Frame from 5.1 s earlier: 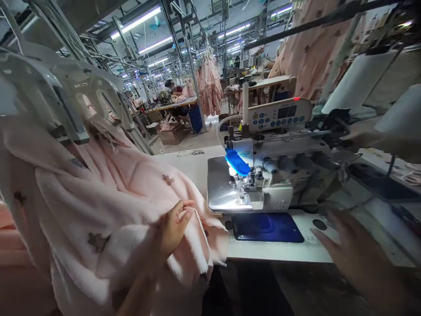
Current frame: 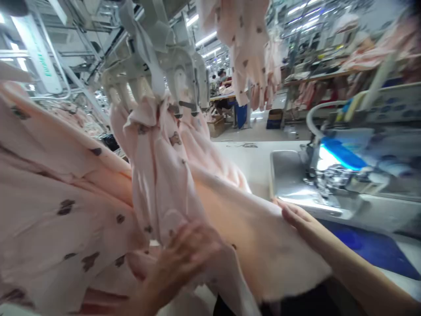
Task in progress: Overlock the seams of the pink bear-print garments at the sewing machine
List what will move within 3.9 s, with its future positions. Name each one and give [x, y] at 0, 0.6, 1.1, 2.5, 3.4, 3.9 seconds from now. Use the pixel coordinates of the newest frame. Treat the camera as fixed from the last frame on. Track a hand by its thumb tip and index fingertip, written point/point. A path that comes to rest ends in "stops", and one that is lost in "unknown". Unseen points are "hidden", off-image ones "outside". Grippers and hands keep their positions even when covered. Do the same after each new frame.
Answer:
pink bear-print garment: [191, 224] [204, 184] [233, 179] [242, 182] [251, 189] [238, 188]
right hand: [278, 209]/[270, 220] [339, 198]/[340, 193] [334, 239]/[338, 219] [341, 224]/[343, 207] [370, 259]/[369, 281] [371, 259]/[358, 251]

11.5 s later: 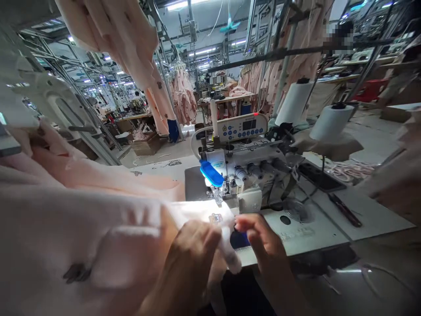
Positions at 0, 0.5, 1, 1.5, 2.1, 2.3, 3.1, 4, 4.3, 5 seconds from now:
pink bear-print garment: [105, 250] [109, 243] [116, 241] [125, 237] [118, 239] [113, 239] [128, 243] [116, 238] [124, 235] [124, 235]
left hand: [212, 237]/[222, 228] [224, 246]/[220, 238] [207, 210]/[201, 220] [212, 204]/[208, 210] [210, 198]/[211, 198] [214, 207]/[214, 198] [223, 269]/[232, 256] [208, 201]/[206, 208] [209, 199]/[209, 209] [210, 199]/[209, 200]
right hand: [244, 224]/[230, 224] [228, 245]/[229, 247] [224, 220]/[220, 226] [225, 218]/[226, 221] [227, 210]/[222, 202] [228, 217]/[230, 203] [231, 263]/[243, 284] [241, 249]/[232, 253] [244, 247]/[237, 249] [245, 242]/[236, 244]

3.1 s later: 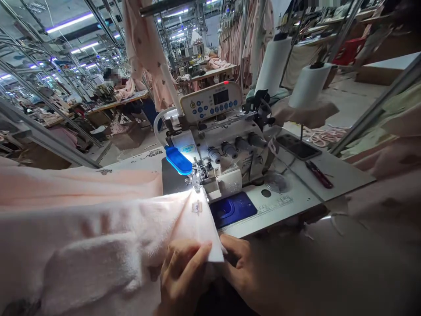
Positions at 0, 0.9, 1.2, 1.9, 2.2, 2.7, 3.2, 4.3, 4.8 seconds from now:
pink bear-print garment: [105, 250] [92, 247] [101, 242] [102, 242] [101, 240] [107, 237] [100, 234] [56, 275] [56, 275]
left hand: [202, 259]/[209, 246] [184, 193]/[183, 200] [186, 190]/[186, 200] [185, 190]/[186, 191] [203, 239]/[207, 213] [187, 228]/[197, 201] [182, 194]/[192, 178] unknown
right hand: [207, 254]/[221, 270] [218, 238]/[209, 243] [222, 235]/[214, 238] [222, 229]/[214, 233] [218, 224]/[208, 224] [215, 214]/[207, 211] [211, 192]/[206, 194] unknown

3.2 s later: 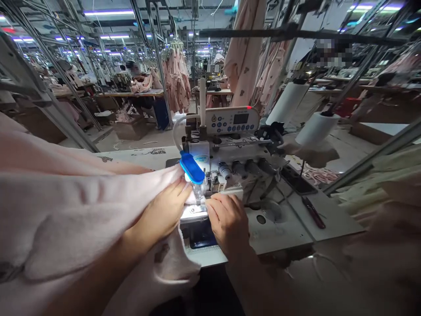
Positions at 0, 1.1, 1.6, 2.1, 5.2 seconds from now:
pink bear-print garment: [82, 224] [75, 199] stops

